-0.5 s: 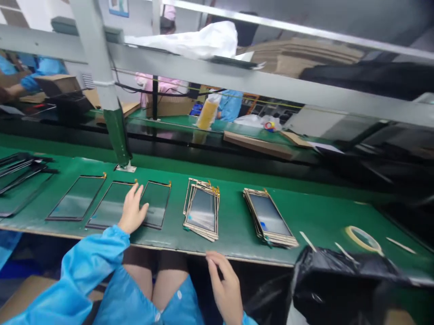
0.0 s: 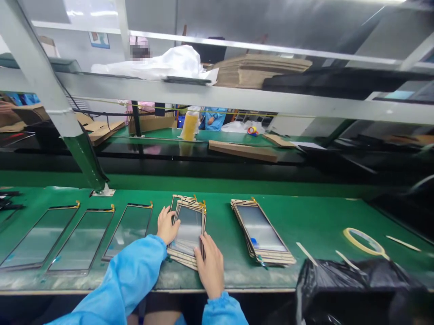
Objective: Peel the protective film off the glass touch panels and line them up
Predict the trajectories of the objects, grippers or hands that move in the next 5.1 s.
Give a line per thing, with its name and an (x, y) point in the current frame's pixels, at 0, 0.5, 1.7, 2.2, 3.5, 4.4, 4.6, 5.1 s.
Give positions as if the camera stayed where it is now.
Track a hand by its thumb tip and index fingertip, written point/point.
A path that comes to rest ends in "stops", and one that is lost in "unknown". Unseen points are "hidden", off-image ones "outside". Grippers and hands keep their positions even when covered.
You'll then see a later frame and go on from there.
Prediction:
black-bordered glass touch panel: (188, 231) (179, 271) outside outside outside outside outside outside
left hand: (181, 221)/(179, 213) (175, 264)/(183, 251) outside outside (137, 311)/(153, 301) (142, 324)/(159, 317) (149, 319)/(165, 311) outside/(165, 322)
right hand: (197, 249)/(199, 237) (226, 248)/(209, 246) (150, 276)/(141, 270) (153, 284)/(158, 288) unknown

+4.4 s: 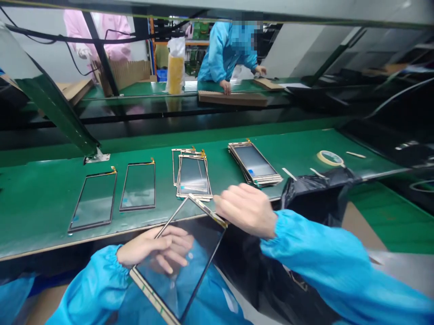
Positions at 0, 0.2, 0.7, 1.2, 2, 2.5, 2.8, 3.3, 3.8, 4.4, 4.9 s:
black-bordered glass touch panel: (179, 259) (183, 249) (185, 242) (184, 240) (185, 241) (179, 227) (186, 240) (190, 253) (188, 263) (181, 279) (167, 257)
left hand: (176, 240)/(186, 235) (180, 236)/(190, 230) (179, 252)/(192, 236) (175, 257)/(187, 234) (175, 257)/(188, 232) (170, 245)/(178, 223) (176, 253)/(188, 233) (176, 268)/(193, 246) (174, 272)/(190, 256) (174, 274)/(189, 267) (155, 234)/(167, 227)
right hand: (218, 206)/(219, 211) (249, 199)/(243, 198) (208, 204)/(204, 208) (201, 206)/(201, 207) (205, 205)/(201, 205) (203, 205)/(207, 218) (207, 208)/(209, 220) (201, 207)/(201, 214) (197, 209)/(201, 219) (200, 215)/(205, 224) (236, 222)/(240, 232)

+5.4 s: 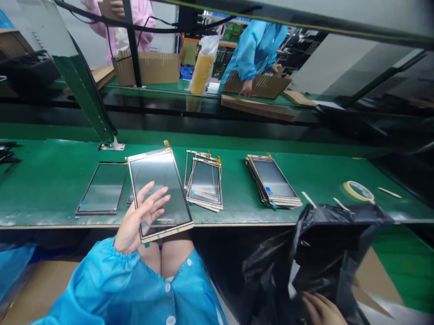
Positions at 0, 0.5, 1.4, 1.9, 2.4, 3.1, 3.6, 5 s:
black-bordered glass touch panel: (160, 194) (154, 203) (172, 205) (59, 179) (56, 181) (50, 187) stops
black-bordered glass touch panel: (205, 181) (205, 181) (205, 181) (205, 181) (205, 181) (206, 179) (205, 184) (201, 172)
left hand: (155, 196)/(153, 181) (152, 219)/(152, 200) (149, 204)/(164, 193) (44, 185)/(37, 168) (70, 161)/(67, 150) (203, 161)/(198, 155) (203, 170)/(201, 163) (197, 167)/(192, 157)
right hand: (305, 282)/(304, 287) (191, 229)/(185, 232) unknown

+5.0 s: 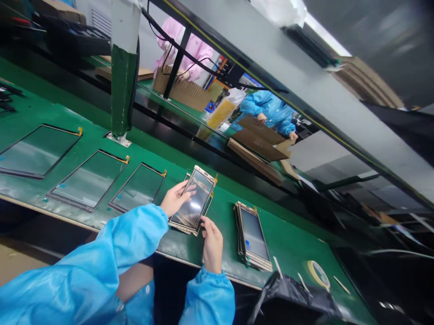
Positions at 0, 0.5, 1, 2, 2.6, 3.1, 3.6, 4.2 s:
black-bordered glass touch panel: (193, 200) (187, 203) (194, 208) (123, 282) (107, 323) (137, 261) (162, 221) (151, 219)
thin beige film strip: hidden hidden hidden hidden (170, 263) (219, 263) hidden hidden
left hand: (194, 194)/(191, 181) (186, 191)/(183, 182) (195, 208)/(190, 185) (125, 274)/(144, 252) (126, 302)/(137, 285) (144, 238)/(154, 227) (154, 211)/(163, 198) (151, 235)/(157, 206)
right hand: (206, 219)/(201, 217) (200, 225)/(200, 221) (201, 224)/(202, 222) (183, 246)/(174, 255) (171, 250)/(173, 258) (239, 305)/(232, 292) unknown

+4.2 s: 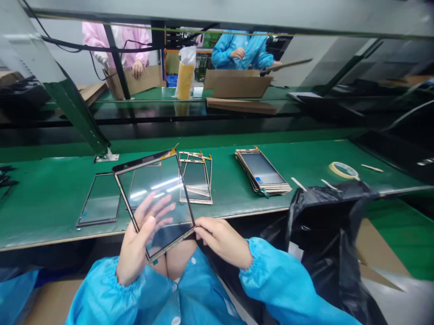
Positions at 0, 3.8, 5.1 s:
black-bordered glass touch panel: (155, 204) hidden (49, 199)
left hand: (155, 213)/(153, 192) (192, 188)/(183, 179) (177, 174)/(169, 168)
right hand: (195, 228)/(194, 234) (206, 187)/(205, 181) unknown

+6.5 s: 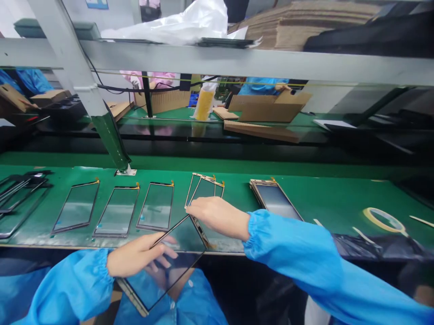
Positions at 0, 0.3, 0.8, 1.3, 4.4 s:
black-bordered glass touch panel: (163, 265) (174, 272) (172, 223) (185, 200) (83, 195)
thin beige film strip: hidden (206, 239) (233, 223) hidden hidden
left hand: (170, 246)/(174, 243) (173, 245)/(177, 247) (170, 214)/(175, 204) (178, 198)/(180, 187) (113, 178)/(113, 176)
right hand: (194, 214)/(190, 216) (194, 218)/(198, 223) (274, 247)/(267, 242) unknown

